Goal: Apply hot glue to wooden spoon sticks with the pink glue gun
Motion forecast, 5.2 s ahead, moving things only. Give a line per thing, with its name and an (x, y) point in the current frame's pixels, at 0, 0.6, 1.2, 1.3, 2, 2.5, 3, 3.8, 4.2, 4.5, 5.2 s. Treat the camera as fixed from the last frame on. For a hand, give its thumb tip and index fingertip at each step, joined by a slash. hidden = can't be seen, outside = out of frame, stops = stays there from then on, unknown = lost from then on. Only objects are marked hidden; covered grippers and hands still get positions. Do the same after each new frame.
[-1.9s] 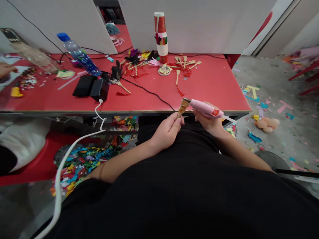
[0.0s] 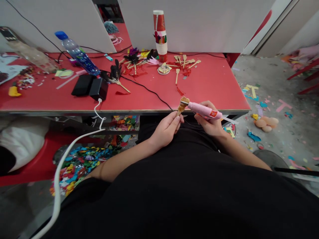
pink hot glue gun: (205, 111) (201, 113) (202, 113) (202, 114) (201, 114) (209, 116) (202, 114) (200, 112) (213, 108) (204, 111) (202, 106)
wooden spoon stick with red tassel: (179, 112) (178, 112) (178, 113) (178, 113) (178, 114) (177, 111) (176, 112) (177, 112) (177, 111) (178, 112) (173, 109)
left hand: (183, 114)/(182, 122) (182, 114)/(181, 122) (182, 115)/(182, 123) (182, 115)/(182, 124) (182, 116)/(181, 124) (182, 114)/(180, 122) (181, 115)/(179, 122) (182, 114)/(180, 122) (181, 115)/(181, 122) (183, 114)/(181, 122) (173, 109)/(177, 121)
right hand: (193, 116)/(197, 110) (191, 118)/(196, 114) (191, 117)/(196, 114) (191, 118)/(196, 115) (189, 121)/(195, 117) (195, 120)/(202, 112) (190, 118)/(196, 113) (187, 119)/(192, 112) (198, 114)/(201, 108) (193, 117)/(195, 111) (191, 114)/(193, 110)

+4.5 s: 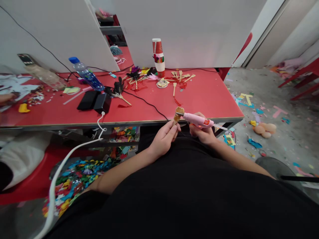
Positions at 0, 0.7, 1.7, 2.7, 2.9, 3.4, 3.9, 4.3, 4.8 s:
pink hot glue gun: (198, 120) (196, 116) (196, 118) (189, 104) (205, 103) (199, 115) (195, 115) stops
wooden spoon stick with red tassel: (175, 121) (170, 119) (171, 121) (172, 109) (181, 114) (173, 119) stops
left hand: (179, 123)/(178, 130) (170, 119)/(174, 130) (176, 123)/(169, 135) (179, 106)/(171, 124) (183, 112)/(176, 128) (177, 119)/(173, 132) (177, 119)/(174, 131) (179, 120)/(176, 131) (180, 121)/(177, 130)
right hand: (188, 126)/(190, 120) (186, 123)/(189, 119) (185, 125)/(186, 121) (187, 114)/(187, 111) (191, 111)/(191, 110) (189, 122)/(189, 117) (185, 122)/(187, 117) (185, 124)/(189, 119) (186, 124)/(190, 121)

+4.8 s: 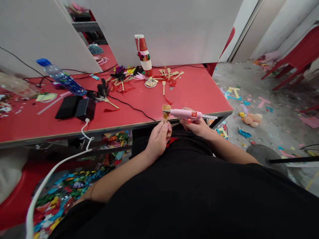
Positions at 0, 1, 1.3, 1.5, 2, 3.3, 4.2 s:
pink hot glue gun: (186, 114) (185, 112) (185, 114) (187, 116) (188, 115) (191, 121) (188, 102)
left hand: (171, 121)/(169, 130) (170, 118)/(169, 129) (169, 118)/(168, 130) (168, 119)/(167, 132) (167, 120)/(166, 133) (165, 119)/(161, 137) (168, 118)/(165, 135)
right hand: (177, 123)/(182, 120) (175, 120)/(180, 118) (176, 121)/(179, 120) (177, 123)/(180, 120) (177, 123)/(181, 119) (180, 126)/(182, 122) (170, 114)/(176, 99)

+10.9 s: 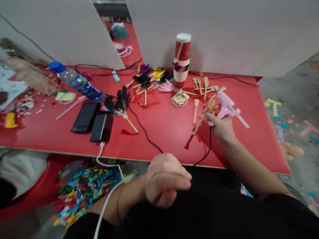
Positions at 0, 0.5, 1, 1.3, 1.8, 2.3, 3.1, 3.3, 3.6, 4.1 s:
pink hot glue gun: (225, 105) (221, 110) (221, 110) (220, 109) (217, 105) (220, 106) (213, 110) (213, 110) (211, 110) hidden
wooden spoon stick with red tassel: (202, 120) (201, 122) (201, 121) (200, 120) (189, 110) (192, 112) stops
right hand: (204, 114)/(213, 113) (204, 114)/(208, 114) (204, 116)/(207, 115) (201, 115)/(208, 114) (209, 107)/(206, 112) (212, 106)/(212, 116) (202, 111)/(205, 117) (202, 111)/(206, 118) (199, 111)/(203, 119) unknown

